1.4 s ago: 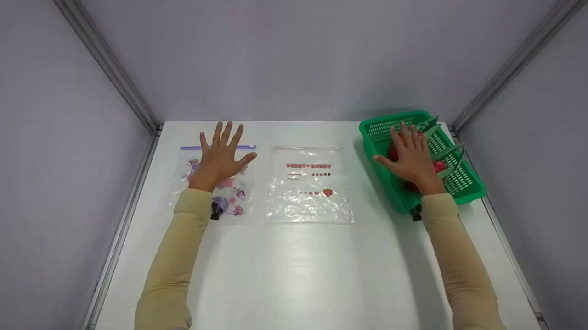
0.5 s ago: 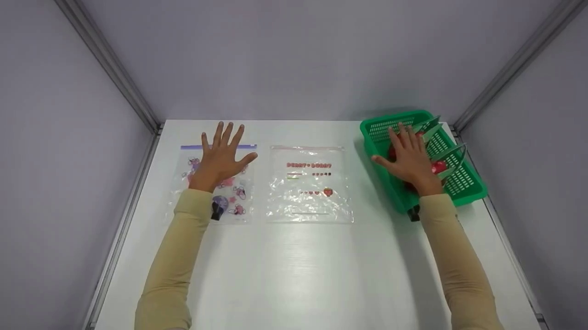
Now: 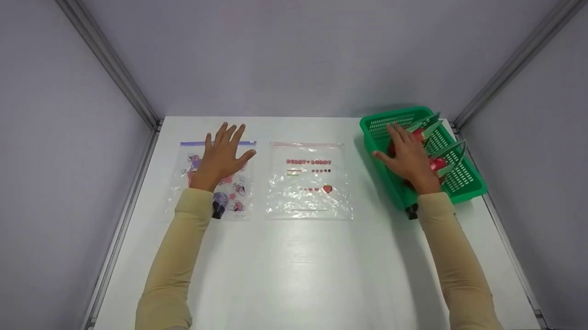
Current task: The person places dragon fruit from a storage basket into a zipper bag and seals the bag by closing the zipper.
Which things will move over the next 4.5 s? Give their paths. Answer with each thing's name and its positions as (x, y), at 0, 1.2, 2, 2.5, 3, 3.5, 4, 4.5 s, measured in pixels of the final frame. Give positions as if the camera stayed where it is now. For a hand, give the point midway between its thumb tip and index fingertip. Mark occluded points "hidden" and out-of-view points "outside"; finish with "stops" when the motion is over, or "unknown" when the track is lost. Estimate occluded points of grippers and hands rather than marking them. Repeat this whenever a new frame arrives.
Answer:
left hand: (251, 139) (256, 140) (262, 144) (266, 147) (267, 152) (270, 158) (272, 163) (271, 168)
right hand: (379, 139) (369, 145) (357, 150) (354, 153) (352, 156) (351, 161) (350, 166) (349, 170)

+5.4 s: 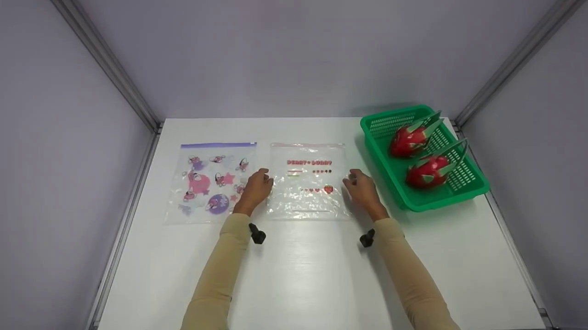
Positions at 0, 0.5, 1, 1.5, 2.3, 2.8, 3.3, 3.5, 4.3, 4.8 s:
left hand: (272, 173) (272, 174) (270, 175) (270, 175) (272, 177) (271, 176) (269, 167) (269, 162) (270, 156) (272, 155)
right hand: (347, 174) (347, 174) (348, 175) (346, 178) (346, 176) (347, 172) (347, 170) (348, 169) (347, 166) (351, 160)

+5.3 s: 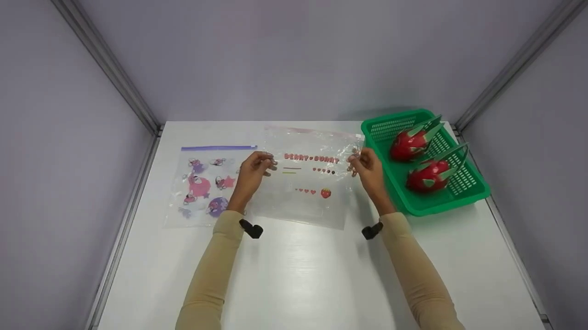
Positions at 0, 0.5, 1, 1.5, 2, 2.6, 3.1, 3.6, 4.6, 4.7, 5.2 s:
left hand: (273, 157) (274, 157) (275, 157) (275, 155) (273, 151) (277, 148) (300, 148) (309, 145) stops
right hand: (353, 155) (354, 149) (355, 145) (351, 147) (351, 148) (352, 148) (349, 149) (347, 151) (338, 158) (337, 159) (335, 162)

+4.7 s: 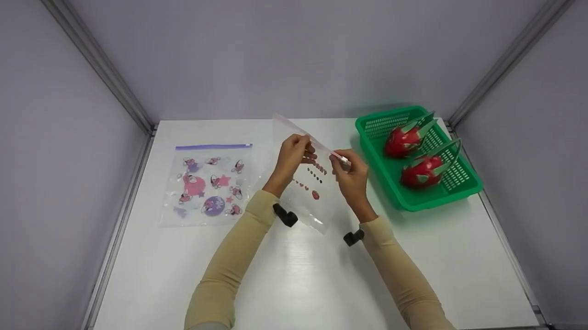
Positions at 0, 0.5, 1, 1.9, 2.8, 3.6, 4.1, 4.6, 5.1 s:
left hand: (311, 139) (307, 142) (310, 144) (320, 142) (317, 141) (308, 139) (299, 138) (288, 134) (282, 135)
right hand: (332, 155) (330, 159) (321, 148) (320, 141) (319, 147) (324, 145) (331, 141) (346, 130) (351, 130)

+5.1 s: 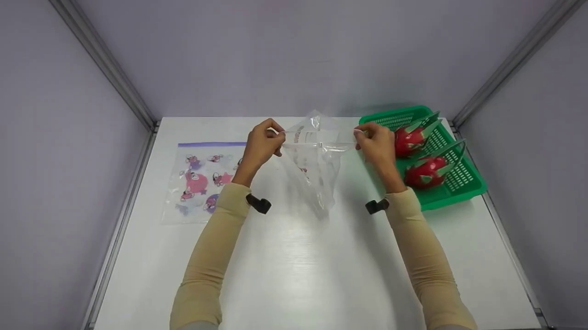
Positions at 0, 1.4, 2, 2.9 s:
right hand: (355, 130) (339, 137) (343, 134) (375, 127)

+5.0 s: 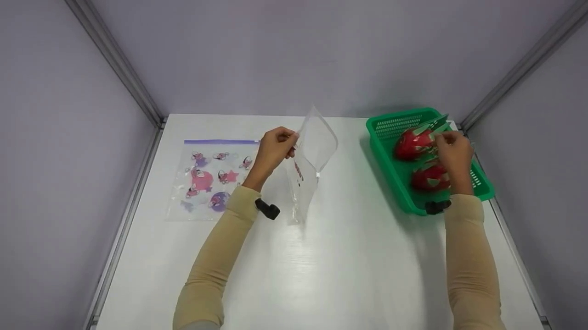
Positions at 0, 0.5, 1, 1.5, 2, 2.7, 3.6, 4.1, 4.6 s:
right hand: (436, 134) (442, 136) (447, 140) (458, 144) (468, 148) (463, 156) (456, 162) (444, 165) (435, 166)

